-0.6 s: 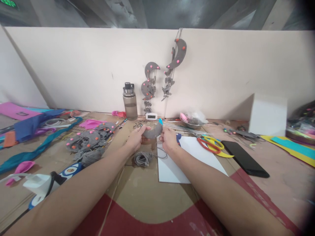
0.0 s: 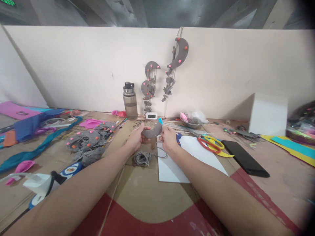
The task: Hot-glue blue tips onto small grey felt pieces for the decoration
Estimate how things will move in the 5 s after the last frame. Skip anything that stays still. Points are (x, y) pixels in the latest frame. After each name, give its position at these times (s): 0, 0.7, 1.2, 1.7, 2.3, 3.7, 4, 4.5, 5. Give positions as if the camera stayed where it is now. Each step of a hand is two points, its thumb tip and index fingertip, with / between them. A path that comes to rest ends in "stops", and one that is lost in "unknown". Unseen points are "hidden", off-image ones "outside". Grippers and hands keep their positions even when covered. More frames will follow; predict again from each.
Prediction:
grey felt crescent with blue tip: (154, 132) (154, 132) (154, 132) (154, 132) (154, 132) (154, 128) (151, 127) (150, 127) (152, 132)
left hand: (144, 124)/(149, 129) (145, 124)/(149, 129) (145, 124)/(149, 129) (144, 124)/(149, 129) (142, 124)/(149, 129) (154, 133)/(155, 129) (155, 132)/(151, 127) (153, 129)/(149, 125) (153, 127)/(152, 127)

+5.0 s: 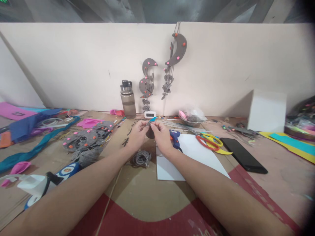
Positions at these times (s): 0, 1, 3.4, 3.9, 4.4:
grey felt crescent with blue tip: (150, 130) (147, 130) (140, 128) (142, 126) (143, 127)
blue hot glue gun: (175, 137) (175, 137) (174, 118) (157, 125) (157, 126)
left hand: (150, 126)/(150, 125) (146, 123)/(145, 123) (139, 121)/(140, 122) (142, 120)/(141, 122) (143, 121)/(142, 122)
right hand: (152, 125)/(150, 126) (151, 125)/(149, 129) (172, 126)/(174, 123) (156, 132)/(155, 131) (156, 135)/(156, 132)

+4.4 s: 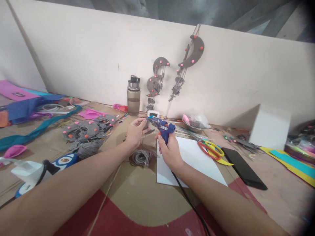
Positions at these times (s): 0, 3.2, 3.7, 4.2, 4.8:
blue hot glue gun: (164, 127) hidden (171, 126) (178, 135) (180, 141)

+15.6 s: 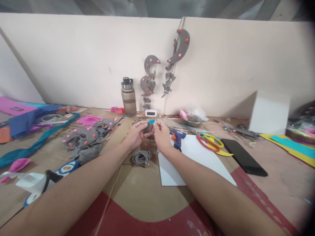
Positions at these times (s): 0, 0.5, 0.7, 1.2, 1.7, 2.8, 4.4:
left hand: (148, 125)/(147, 124) (149, 124)/(146, 124) (153, 129)/(149, 126) (150, 127)/(149, 124) (149, 126)/(148, 127) (152, 125)/(150, 125) (143, 121)/(142, 122)
right hand: (155, 124)/(153, 126) (157, 122)/(155, 125) (156, 123)/(155, 124) (151, 125)/(149, 125) (151, 126)/(150, 125) (153, 123)/(152, 125) (178, 141)/(180, 141)

